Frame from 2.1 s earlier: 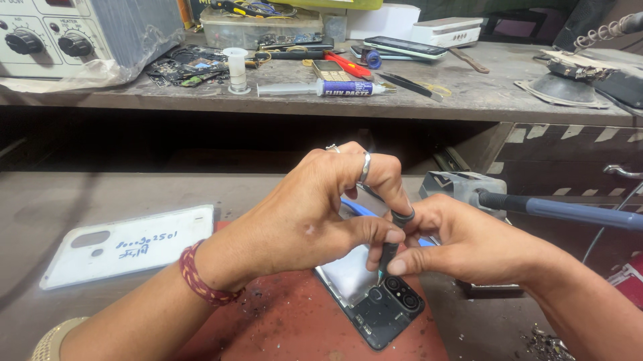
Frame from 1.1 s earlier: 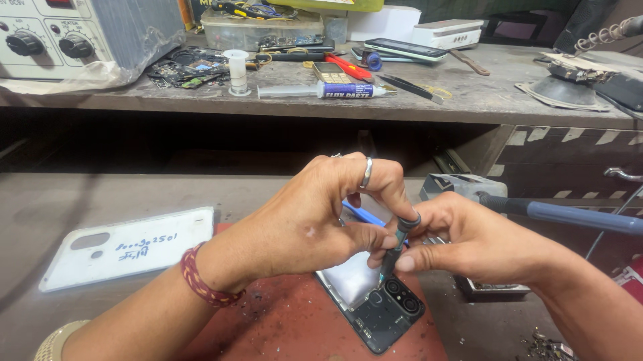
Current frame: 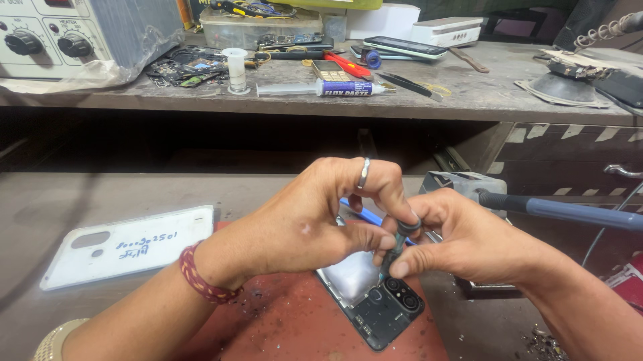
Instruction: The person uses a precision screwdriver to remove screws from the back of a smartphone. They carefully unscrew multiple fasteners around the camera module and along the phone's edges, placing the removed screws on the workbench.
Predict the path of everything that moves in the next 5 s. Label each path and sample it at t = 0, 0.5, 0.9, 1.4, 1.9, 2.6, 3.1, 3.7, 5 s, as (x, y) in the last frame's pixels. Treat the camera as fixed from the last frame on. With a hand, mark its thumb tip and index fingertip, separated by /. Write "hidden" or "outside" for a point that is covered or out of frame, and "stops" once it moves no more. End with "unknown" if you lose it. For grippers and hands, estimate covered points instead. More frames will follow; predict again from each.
black and teal precision screwdriver: (394, 252) (396, 254) (397, 218) (352, 220) (343, 223) (375, 224) (380, 230) (381, 234) (379, 237)
left hand: (393, 242)/(402, 227) (394, 253)/(400, 233) (361, 219)/(390, 151) (225, 297)/(235, 289) (215, 308)/(227, 299) (333, 277)/(335, 266) (352, 313)/(357, 300) (344, 306)/(353, 299) (344, 307)/(353, 301)
right hand: (394, 274)/(383, 252) (396, 281)/(385, 251) (394, 231)/(391, 218) (355, 229)/(350, 216) (338, 229)/(340, 224) (374, 234)/(372, 221) (376, 235)/(370, 227) (381, 241)/(367, 229) (378, 246)/(365, 234)

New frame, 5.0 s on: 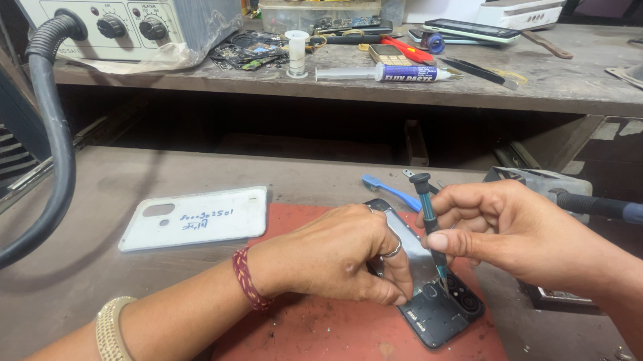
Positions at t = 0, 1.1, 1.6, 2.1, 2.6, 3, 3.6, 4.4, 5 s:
black and teal precision screwdriver: (434, 234) (431, 237) (415, 236) (411, 242) (412, 242) (414, 246) (441, 211) (437, 221) (436, 221)
black smartphone with exposed back: (422, 272) (422, 272) (422, 272) (422, 272) (422, 272) (417, 278) (419, 249) stops
left hand: (394, 303)/(403, 297) (393, 304)/(404, 292) (383, 286)/(399, 270) (385, 287)/(389, 264) (384, 285)/(390, 263) (384, 294)/(397, 252) (393, 270)/(420, 227) stops
right hand: (434, 243)/(418, 229) (430, 247)/(416, 235) (415, 246)/(410, 244) (414, 252)/(394, 249) (415, 255)/(398, 245) (418, 259)/(400, 247) (448, 223)/(433, 204) (444, 231)/(427, 220) (440, 231)/(425, 219)

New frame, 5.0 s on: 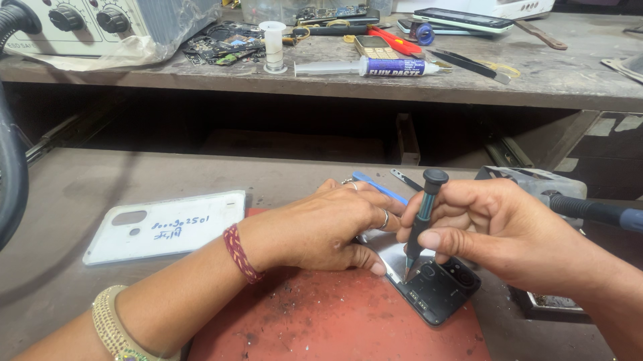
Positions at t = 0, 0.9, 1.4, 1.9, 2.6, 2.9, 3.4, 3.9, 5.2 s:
black and teal precision screwdriver: (419, 228) (421, 233) (421, 235) (429, 242) (427, 245) (425, 242) (420, 237) stops
left hand: (378, 281)/(400, 236) (423, 211)/(439, 168) (445, 223)/(446, 191) (442, 231)/(444, 206) (453, 228)/(472, 216) (449, 234)/(465, 195) (431, 233)/(450, 194) (436, 225)/(468, 160) (431, 226)/(439, 174)
right hand: (423, 240)/(409, 225) (423, 255)/(411, 236) (424, 252)/(419, 234) (429, 255)/(413, 241) (432, 259)/(412, 254) (429, 255)/(416, 241) (418, 247)/(415, 247) (432, 252)/(413, 250) (417, 255)/(413, 245)

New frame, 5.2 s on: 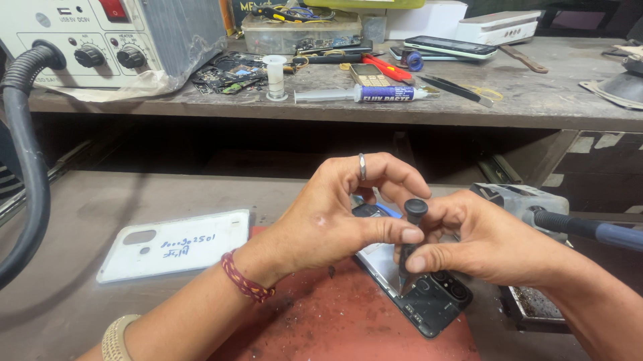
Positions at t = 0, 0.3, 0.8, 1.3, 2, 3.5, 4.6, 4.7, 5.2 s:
left hand: (417, 240)/(423, 192) (417, 238)/(433, 191) (423, 247)/(437, 182) (420, 247)/(434, 189) (415, 248)/(438, 193) (423, 246)/(447, 209) (421, 244)/(442, 185) (429, 244)/(449, 171) (414, 230)/(449, 178)
right hand: (409, 268)/(406, 259) (415, 269)/(399, 268) (411, 278)/(402, 269) (416, 269)/(415, 258) (416, 274)/(404, 263) (416, 283)/(401, 255) (416, 278)/(399, 266) (411, 277)/(398, 265) (418, 261)/(396, 264)

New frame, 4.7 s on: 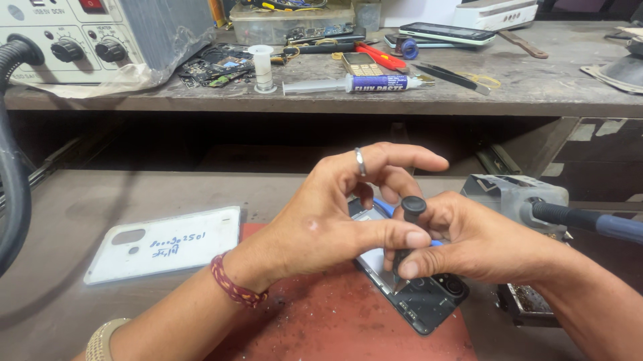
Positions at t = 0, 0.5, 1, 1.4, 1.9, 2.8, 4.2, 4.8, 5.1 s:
black and teal precision screwdriver: (404, 246) (400, 243) (405, 246) (405, 243) (398, 225) (331, 246) (347, 246) (376, 241) (411, 234)
left hand: (423, 242)/(444, 165) (407, 228)/(444, 172) (409, 238)/(414, 199) (405, 232)/(422, 201) (324, 250)/(339, 221) (249, 319)/(257, 308) (254, 317)/(260, 309) (286, 287)/(289, 277) (356, 286)/(353, 277)
right hand: (406, 275)/(393, 262) (413, 259)/(391, 262) (407, 272)/(391, 252) (410, 269)/(395, 265) (395, 240)/(385, 229) (328, 268)/(329, 261) (340, 265)/(345, 260) (365, 255)/(362, 250) (401, 244)/(405, 240)

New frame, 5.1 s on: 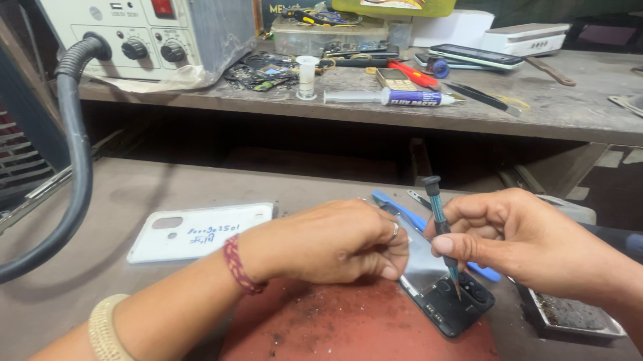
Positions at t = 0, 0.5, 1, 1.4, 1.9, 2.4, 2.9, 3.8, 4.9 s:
black and teal precision screwdriver: (445, 237) (471, 243) (474, 244) (484, 247) (496, 244) (500, 244) (489, 252) (476, 256) (478, 252)
left hand: (393, 278)/(390, 270) (423, 294)/(425, 292) (438, 312)/(437, 308) (434, 317)/(440, 322) (428, 318)/(431, 320) (437, 323)/(432, 321) (432, 310)/(441, 309) (431, 328)/(445, 324) (424, 311)/(434, 312)
right hand: (435, 245)/(438, 243) (467, 252)/(476, 256) (471, 252)/(470, 259) (480, 256)/(484, 265) (490, 251)/(482, 251) (495, 253)/(496, 262) (481, 260)/(484, 268) (470, 262)/(469, 269) (475, 260)/(473, 266)

